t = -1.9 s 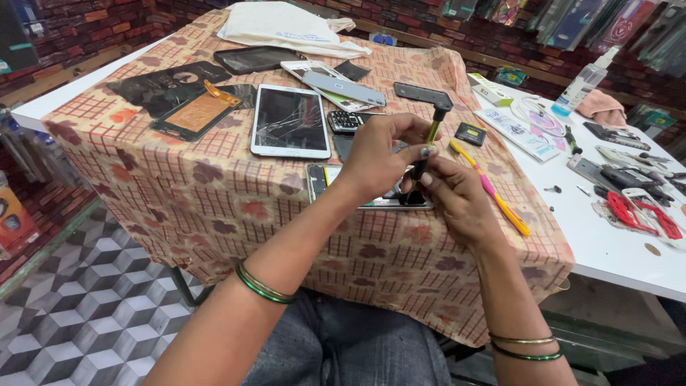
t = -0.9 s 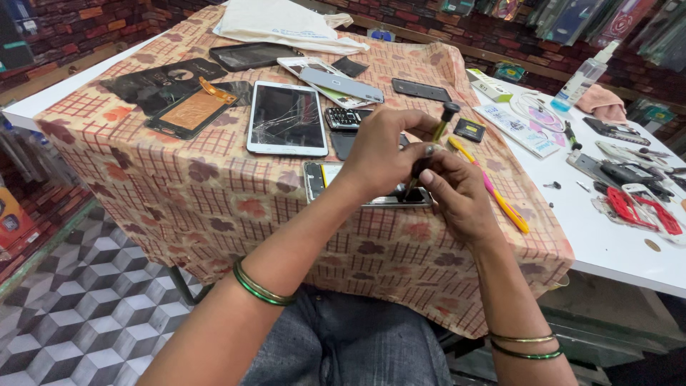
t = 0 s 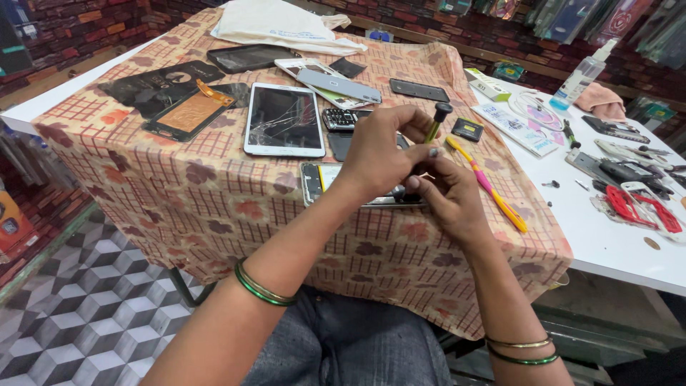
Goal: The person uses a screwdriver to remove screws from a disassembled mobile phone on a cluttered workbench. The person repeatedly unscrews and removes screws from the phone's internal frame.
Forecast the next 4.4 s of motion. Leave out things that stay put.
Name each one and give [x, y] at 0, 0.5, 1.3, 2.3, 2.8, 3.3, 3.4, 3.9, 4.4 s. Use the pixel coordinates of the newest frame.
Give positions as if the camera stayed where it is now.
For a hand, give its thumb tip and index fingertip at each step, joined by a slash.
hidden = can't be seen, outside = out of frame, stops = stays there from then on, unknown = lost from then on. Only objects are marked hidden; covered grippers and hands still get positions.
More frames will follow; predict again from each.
black and green screwdriver: [426, 148] [426, 147] [473, 160] [485, 157] [486, 156] [489, 157] [490, 157] [463, 150] [455, 148]
left hand: [434, 149]/[428, 131] [426, 155]/[417, 139] [394, 193]/[400, 191] [397, 190]/[394, 185] [399, 183]/[389, 182] [379, 139]/[372, 126] [375, 140]/[369, 126] [367, 173]/[354, 164] [313, 214]/[322, 179]
right hand: [414, 181]/[408, 169] [418, 177]/[410, 169] [438, 163]/[443, 157] [453, 157]/[454, 155] [454, 156]/[456, 154] [456, 156]/[458, 153] [456, 154]/[458, 153] [435, 164]/[457, 143] [430, 163]/[450, 146]

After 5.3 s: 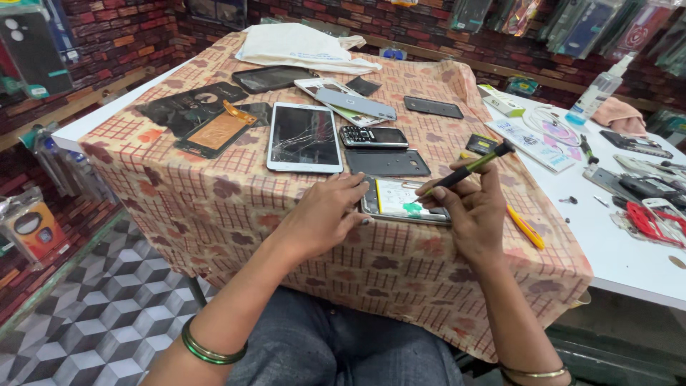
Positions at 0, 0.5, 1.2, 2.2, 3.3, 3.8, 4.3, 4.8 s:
black and green screwdriver: [463, 173] [421, 165] [417, 168] [404, 164] [401, 163] stops
left hand: [364, 217]/[366, 183] [359, 214]/[363, 184] [358, 211]/[364, 183] [419, 156]/[425, 151] [416, 168]/[406, 155] [406, 158]/[422, 151] [415, 174]/[398, 154] [402, 171]/[413, 158]
right hand: [439, 189]/[456, 167] [403, 179]/[412, 163] [401, 182]/[408, 164] [392, 188]/[388, 173] [387, 193]/[383, 180] [396, 185]/[386, 174] [387, 190]/[385, 181] [393, 189]/[383, 178]

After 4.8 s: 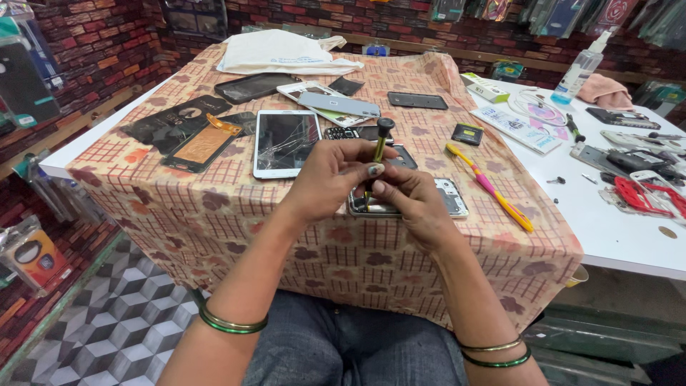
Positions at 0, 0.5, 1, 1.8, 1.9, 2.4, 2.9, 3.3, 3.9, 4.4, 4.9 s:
black and green screwdriver: [376, 163] [376, 163] [377, 161] [379, 162] [376, 163] [386, 159] [413, 152] [413, 152] [415, 152] [430, 151] [440, 151]
left hand: [380, 170]/[390, 156] [391, 170]/[386, 157] [391, 171]/[380, 153] [393, 172]/[374, 153] [386, 169]/[373, 153] [350, 209]/[357, 201] [356, 210]/[358, 205] [361, 219]/[365, 205] [363, 212]/[360, 198] [359, 173]/[348, 169] [362, 146]/[362, 143]
right hand: [374, 188]/[364, 178] [371, 191]/[370, 178] [370, 192]/[365, 176] [369, 189]/[367, 180] [371, 188]/[373, 174] [380, 179]/[373, 164] [403, 168]/[399, 156] [404, 167]/[400, 155] [405, 167]/[401, 154] [418, 165]/[416, 152] [427, 163]/[427, 152]

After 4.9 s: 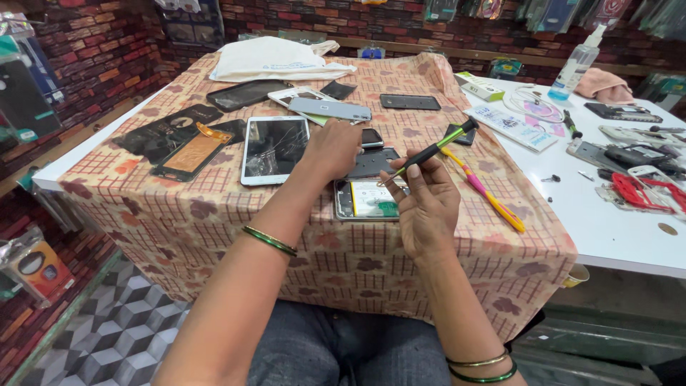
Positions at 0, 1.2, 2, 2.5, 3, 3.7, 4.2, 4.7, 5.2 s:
black and green screwdriver: [427, 153] [426, 154] [391, 161] [372, 172] [370, 172] [357, 171] [355, 173] [355, 176] [361, 178]
left hand: [352, 150]/[353, 148] [357, 150]/[363, 149] [326, 194]/[340, 180] [332, 188]/[342, 177] [327, 190]/[340, 179] [355, 177]/[373, 169] [358, 180]/[361, 173] [371, 181]/[356, 173] [366, 178]/[361, 163]
right hand: [413, 166]/[413, 155] [411, 169]/[411, 157] [376, 179]/[379, 168] [362, 192]/[361, 180] [358, 193]/[360, 181] [354, 196]/[347, 185] [353, 199]/[348, 183] [355, 201]/[347, 191] [357, 202]/[347, 191]

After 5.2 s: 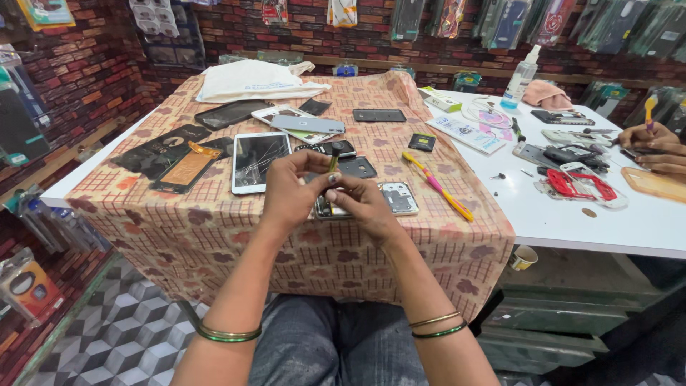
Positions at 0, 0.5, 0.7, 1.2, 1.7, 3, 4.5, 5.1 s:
left hand: [336, 177]/[332, 164] [334, 174]/[321, 168] [330, 166]/[330, 160] [334, 170]/[323, 163] [329, 169]/[336, 159] [338, 174]/[325, 165] [331, 178]/[322, 165] [308, 198]/[310, 187]

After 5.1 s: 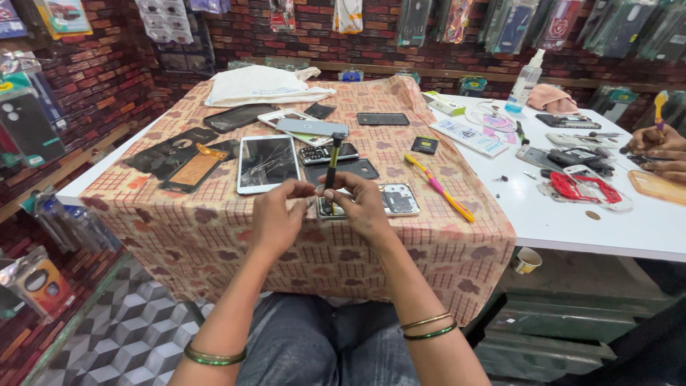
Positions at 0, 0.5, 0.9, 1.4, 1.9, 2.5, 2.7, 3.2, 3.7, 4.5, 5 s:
black and green screwdriver: [331, 172] [336, 171] [353, 164] [363, 163] [367, 163] [367, 163] [366, 163] [366, 164] [367, 163] [369, 163] [381, 164]
left hand: [308, 198]/[311, 187] [309, 220]/[315, 203] [317, 210]/[318, 207] [311, 210]/[317, 203] [321, 215]/[314, 200] [320, 209]/[315, 200] [317, 210]/[311, 206] [317, 209]/[317, 202] [319, 207]/[312, 204] [320, 187]/[310, 189] [330, 163]/[325, 163]
right hand: [325, 193]/[322, 180] [328, 189]/[324, 177] [341, 178]/[339, 168] [349, 176]/[348, 167] [353, 176]/[351, 167] [353, 176]/[351, 167] [354, 175]/[351, 167] [353, 175]/[351, 166] [354, 175]/[350, 166] [357, 174]/[355, 165] [370, 171]/[369, 162]

